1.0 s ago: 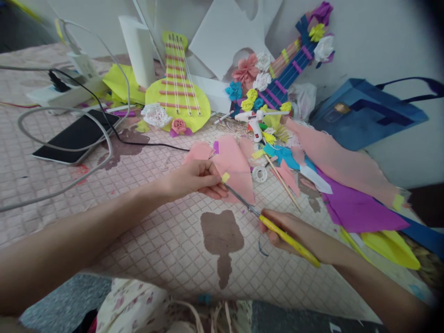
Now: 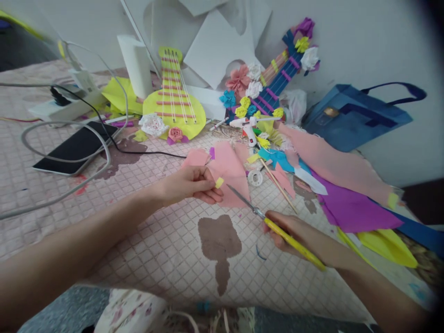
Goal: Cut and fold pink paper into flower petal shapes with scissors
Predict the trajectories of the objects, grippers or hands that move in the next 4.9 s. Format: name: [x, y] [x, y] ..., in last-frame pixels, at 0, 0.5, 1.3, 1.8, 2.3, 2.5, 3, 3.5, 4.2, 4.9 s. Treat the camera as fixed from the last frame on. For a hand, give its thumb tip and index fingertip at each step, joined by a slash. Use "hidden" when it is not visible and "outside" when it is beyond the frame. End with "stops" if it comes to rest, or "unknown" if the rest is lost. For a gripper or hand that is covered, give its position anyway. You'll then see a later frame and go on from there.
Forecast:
scissors with yellow and red handles: [271, 223] [294, 197] [303, 202] [310, 205] stops
small folded yellow paper piece: [219, 183] [221, 184] [221, 192] [220, 205] [219, 190] [218, 190] [219, 197] [218, 198] [218, 200] [216, 202]
small pink paper piece: hidden hidden hidden hidden hidden hidden hidden [254, 159] [251, 160] [218, 185]
left hand: [220, 185]/[212, 187] [221, 186]/[213, 188] [223, 194]/[212, 194] [221, 207]/[212, 206] [221, 193]/[211, 194] [220, 192]/[210, 193] [220, 198]/[210, 199] [220, 200]/[210, 201] stops
right hand: [267, 236]/[267, 236] [284, 203]/[290, 198] [280, 188]/[282, 192] [259, 183]/[251, 166] [262, 173]/[257, 166] [257, 164]/[254, 166] [260, 158]/[253, 158] [257, 163]/[255, 164] [255, 166]/[253, 167] [226, 201]/[217, 194]

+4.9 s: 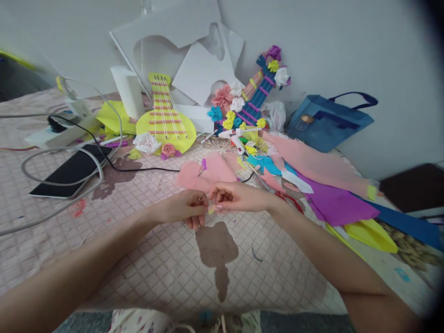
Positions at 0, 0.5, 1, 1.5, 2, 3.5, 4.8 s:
small pink paper piece: [211, 194] [215, 181] hidden hidden hidden [221, 187] [228, 202]
left hand: [213, 211]/[206, 211] [207, 211]/[204, 214] [205, 212]/[202, 214] [204, 211]/[201, 213] [205, 209]/[202, 211] [224, 186]/[218, 189] [234, 205]/[224, 207]
right hand: [220, 208]/[211, 202] [219, 185]/[213, 185] [207, 179]/[197, 179] [233, 159]/[230, 160] [247, 165]/[243, 168] [254, 180]/[247, 180] [231, 202]/[234, 207]

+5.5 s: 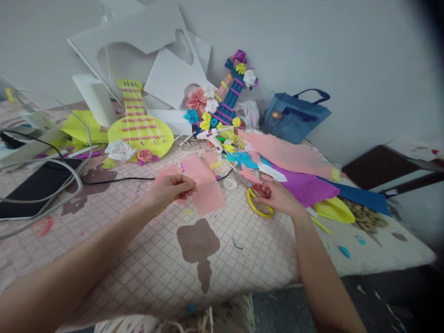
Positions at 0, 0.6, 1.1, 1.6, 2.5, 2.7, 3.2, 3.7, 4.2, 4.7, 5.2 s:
scissors with yellow and red handles: [255, 193] [265, 183] [239, 195] [227, 184] [215, 184] [214, 185] [235, 205] [238, 216] stops
small pink paper piece: [194, 188] [193, 183] [195, 185] [206, 190] [204, 199] [204, 200] [197, 187] stops
left hand: [196, 184]/[193, 188] [195, 183]/[192, 185] [193, 180]/[192, 183] [204, 192]/[201, 195] [206, 198]/[201, 199] [207, 201]/[201, 202] [197, 187]/[194, 188] stops
right hand: [255, 199]/[265, 195] [264, 189]/[267, 186] [235, 203]/[238, 204] [215, 199]/[223, 192] [206, 198]/[213, 192] [204, 199]/[212, 193] [233, 215]/[235, 217] [234, 226]/[239, 229] [233, 227]/[240, 228] [233, 228]/[241, 229] [230, 229]/[238, 230]

